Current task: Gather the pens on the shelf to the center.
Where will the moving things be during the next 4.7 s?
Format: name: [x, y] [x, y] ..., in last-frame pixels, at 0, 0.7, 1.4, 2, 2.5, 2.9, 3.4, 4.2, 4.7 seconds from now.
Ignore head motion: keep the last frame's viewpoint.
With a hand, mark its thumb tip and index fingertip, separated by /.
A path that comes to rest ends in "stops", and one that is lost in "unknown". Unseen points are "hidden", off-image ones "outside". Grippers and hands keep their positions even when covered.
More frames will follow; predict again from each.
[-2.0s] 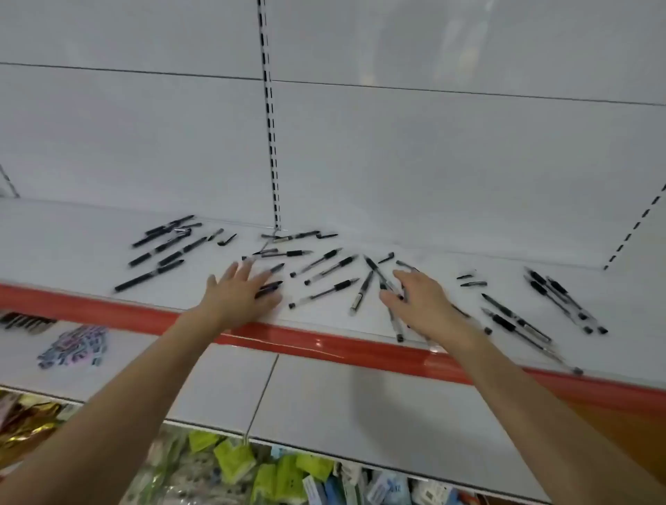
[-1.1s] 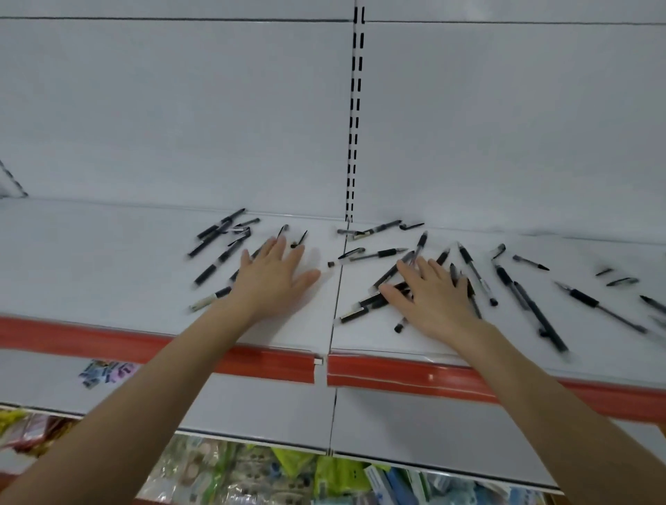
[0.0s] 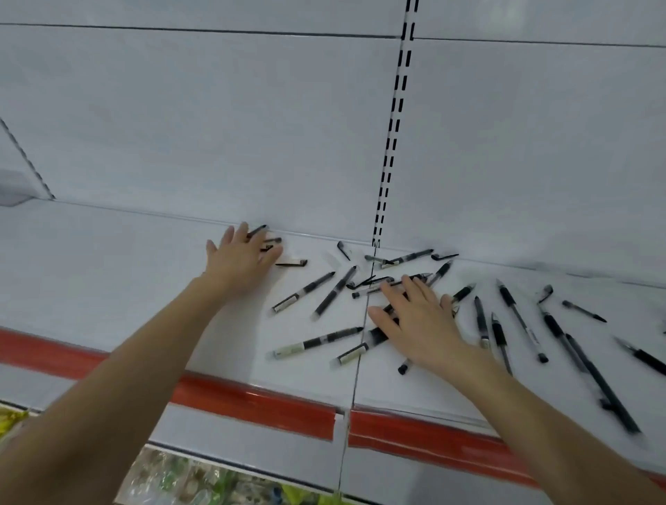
bunch of black pens: [395, 297] [380, 296] [435, 308] [432, 309] [475, 320] [520, 327] [517, 321] [561, 328] [588, 331]
black pen with barcode label: [317, 342] [317, 342] [400, 367] [605, 393] stops
black pen with barcode label: [362, 348] [370, 353] [408, 377] [423, 391] [423, 391] [423, 391] [454, 393] [504, 397] [546, 405]
left hand: [276, 247]/[264, 229] [336, 320]/[320, 264] [436, 324]/[407, 283] [411, 305]/[404, 261] [481, 358]/[451, 282] [535, 376]/[492, 291] [528, 383]/[466, 303] [597, 352]/[524, 292] [638, 360]/[557, 298]
right hand: [372, 306]/[380, 278] [370, 312]/[381, 281] [448, 317]/[475, 291] [468, 327]/[496, 297] [554, 335]/[581, 312] [585, 344]/[599, 322] [591, 356]/[603, 323] [652, 353]/[648, 323] outside

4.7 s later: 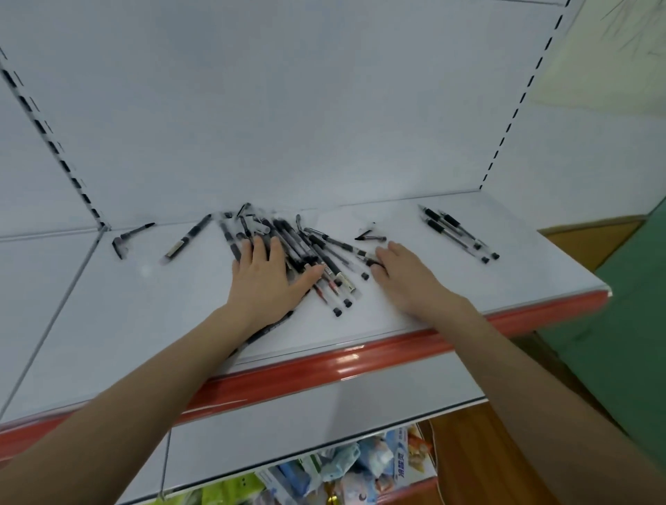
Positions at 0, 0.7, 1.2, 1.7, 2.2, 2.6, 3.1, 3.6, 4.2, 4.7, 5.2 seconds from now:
bunch of black pens: [297, 255] [307, 252] [310, 251] [294, 247] [293, 250] [285, 251] [296, 253] [302, 244] [312, 248] [318, 245] [321, 240]
black pen with barcode label: [256, 309] [256, 309] [256, 309] [256, 309] [256, 309] [256, 309] [256, 309] [250, 312] [281, 296] [305, 283] [305, 283]
black pen with barcode label: [262, 332] [255, 337] [255, 337] [255, 337] [255, 337] [255, 337] [255, 337] [255, 337] [312, 320] [321, 285] [321, 285]
clear gel pen with black grip: [421, 285] [388, 272] [391, 285] [378, 293] [368, 302] [358, 298] stops
black pen with barcode label: [187, 238] [187, 238] [187, 238] [187, 238] [195, 230] hidden hidden hidden hidden hidden [263, 238]
left hand: [319, 268]/[274, 234] [317, 265]/[274, 234] [317, 291]/[289, 237] [284, 279]/[250, 233] [210, 232]/[186, 225] [251, 233]/[229, 227] [281, 228]/[262, 220] [287, 277]/[268, 228] [321, 241]/[288, 242] [300, 221]/[282, 228] [322, 303]/[286, 237]
right hand: [372, 264]/[372, 260] [407, 227]/[418, 231] [375, 258]/[382, 240] [347, 247]/[356, 231] [310, 239]/[331, 222] [301, 233]/[322, 217] [325, 208]/[334, 224] [328, 229]/[338, 198] [319, 238]/[324, 227] [325, 212]/[331, 213] [350, 257]/[351, 217]

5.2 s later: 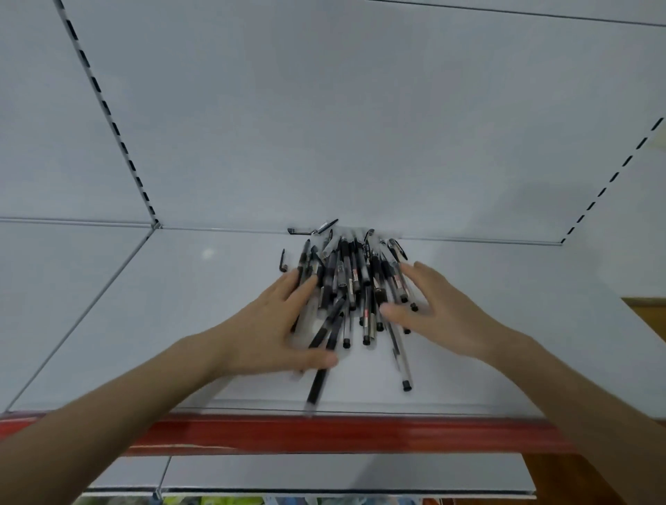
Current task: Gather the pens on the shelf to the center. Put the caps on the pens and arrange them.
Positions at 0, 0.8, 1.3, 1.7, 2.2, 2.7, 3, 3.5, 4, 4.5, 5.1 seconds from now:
clear gel pen with black grip: hidden hidden hidden hidden hidden hidden hidden [368, 300] [335, 241] [304, 226] [300, 249]
black pen with barcode label: [303, 258] [303, 258] [303, 258] [293, 256] [282, 265] stops
clear pen cap with black clip: hidden hidden hidden hidden hidden [380, 250] [427, 262] [416, 261] [407, 215] [373, 187] [360, 212]
left hand: [338, 357]/[318, 268] [275, 289]/[270, 274] [284, 257]/[271, 253] [285, 265]/[271, 260] [288, 249]/[282, 252] [321, 281]/[315, 285] [398, 308]/[355, 304] [378, 314]/[345, 314] [311, 275]/[325, 263] [294, 270]/[311, 256] [308, 267]/[321, 266]
right hand: [381, 307]/[393, 257] [367, 307]/[366, 313] [329, 274]/[329, 273] [335, 256]/[337, 256] [314, 246]/[314, 252] [380, 235]/[375, 246] [420, 257]/[415, 266] [420, 262]/[414, 263] [415, 209]/[409, 202] [384, 172]/[380, 158] [358, 205]/[354, 194]

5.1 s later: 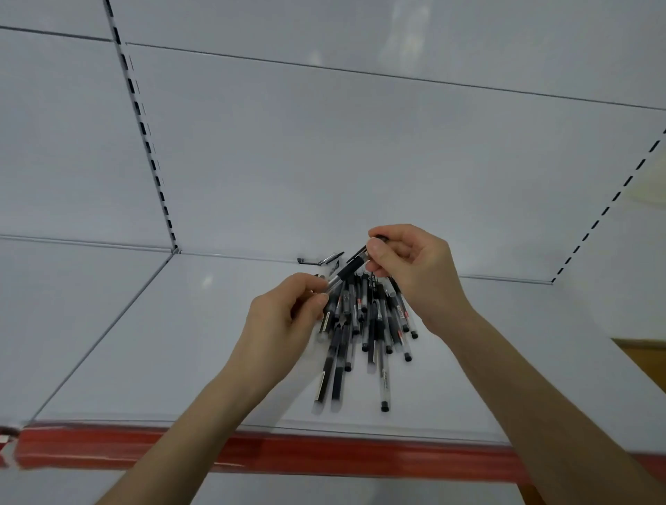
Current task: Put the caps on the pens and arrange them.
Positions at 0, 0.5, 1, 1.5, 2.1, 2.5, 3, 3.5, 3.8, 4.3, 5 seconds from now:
clear gel pen with black grip: [339, 277] [239, 303] [198, 330] stops
clear gel pen with black grip: [383, 369] [382, 367] [355, 327] [241, 290] [233, 299] [265, 273] [307, 264] [304, 271] [284, 274] [244, 296] hidden
clear pen cap with black clip: [369, 248] [264, 283] hidden hidden [262, 289] stops
clear pen cap with black clip: [332, 259] [332, 259] [332, 259] [320, 262] [307, 265] [305, 210] [332, 219] [321, 245] [309, 251] [255, 284] hidden
left hand: [322, 294]/[336, 294] [220, 303]/[218, 307] [288, 296]/[290, 298] [248, 263]/[255, 272] [245, 276]/[251, 286] [277, 271]/[285, 279] [318, 268]/[331, 273] [309, 279]/[321, 270] [284, 281]/[297, 276] [235, 299]/[235, 292] [303, 252]/[306, 259]
right hand: [369, 242]/[365, 232] [366, 338]/[400, 359] [348, 325]/[356, 342] [306, 248]/[308, 253] [305, 265]/[310, 267] [313, 197]/[307, 189] [342, 208]/[336, 198] [328, 232]/[323, 225] [328, 243]/[320, 236] [353, 292]/[358, 289] [380, 302]/[382, 309]

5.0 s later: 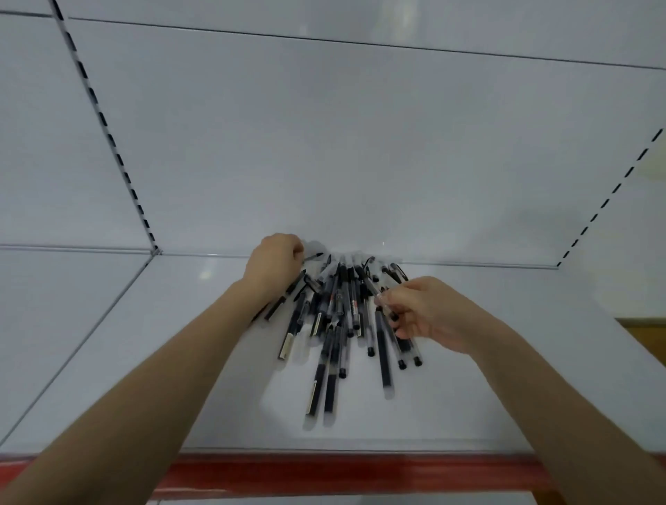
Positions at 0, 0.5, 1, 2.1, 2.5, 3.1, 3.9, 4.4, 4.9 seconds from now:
clear gel pen with black grip: [382, 300] [405, 261] [369, 246] [357, 320] [251, 344] [189, 323] stops
black pen with frosted barrel: hidden hidden hidden [288, 342] [288, 342] [274, 337] [242, 299] [294, 293] [307, 303]
clear pen cap with black clip: [311, 257] [316, 238] [297, 215] [322, 249] [257, 269] [215, 294] stops
frosted pen cap: hidden hidden hidden hidden hidden [315, 278] [329, 234] [373, 232] [364, 260]
left hand: [291, 247]/[296, 255] [316, 240]/[309, 237] [300, 219]/[309, 213] [324, 232]/[331, 237] [259, 252]/[269, 264] [300, 309]/[288, 306] [267, 306]/[269, 306] [302, 295]/[299, 302] [308, 297]/[308, 307]
right hand: [375, 301]/[378, 308] [394, 292]/[397, 283] [401, 276]/[389, 266] [360, 296]/[358, 305] [342, 319]/[335, 326] [327, 266]/[325, 266] [343, 230]/[328, 223] [366, 228]/[353, 224] [355, 255]/[345, 251]

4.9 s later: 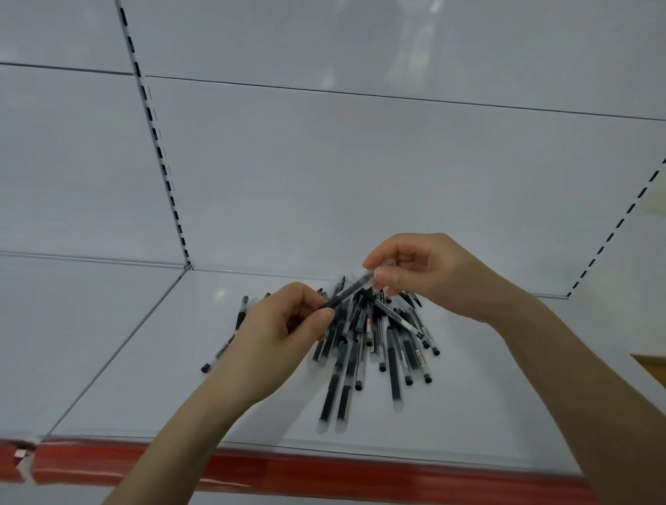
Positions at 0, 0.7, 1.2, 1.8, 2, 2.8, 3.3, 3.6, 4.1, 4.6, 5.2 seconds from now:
black pen with frosted barrel: [339, 298] [235, 324] [226, 326] [215, 330] stops
black pen with barcode label: [303, 309] [303, 309] [303, 309] [293, 307] [281, 297] [313, 284] [319, 295] [321, 295] [331, 300] [333, 297] [330, 312]
frosted pen cap: [381, 271] [258, 304] [239, 305] [216, 306] stops
frosted pen cap: hidden hidden hidden hidden [305, 359] [374, 253] [384, 262] [393, 258] [384, 250] [380, 257] [357, 276]
left hand: [328, 309]/[328, 316] [235, 316]/[229, 325] [257, 308]/[251, 305] [277, 315]/[272, 329] [269, 312]/[273, 308] [301, 294]/[311, 295] [303, 303]/[316, 304] [306, 304]/[321, 306] [318, 312]/[332, 314] [318, 310]/[331, 313] [322, 325]/[328, 334]
right hand: [371, 274]/[362, 269] [353, 301]/[352, 297] [354, 318]/[361, 313] [296, 334]/[308, 337] [284, 359]/[309, 347] [371, 256]/[372, 246] [382, 261]/[380, 254] [387, 249]/[376, 247] [394, 238]/[393, 231] [386, 247]/[386, 235] [363, 265]/[356, 256]

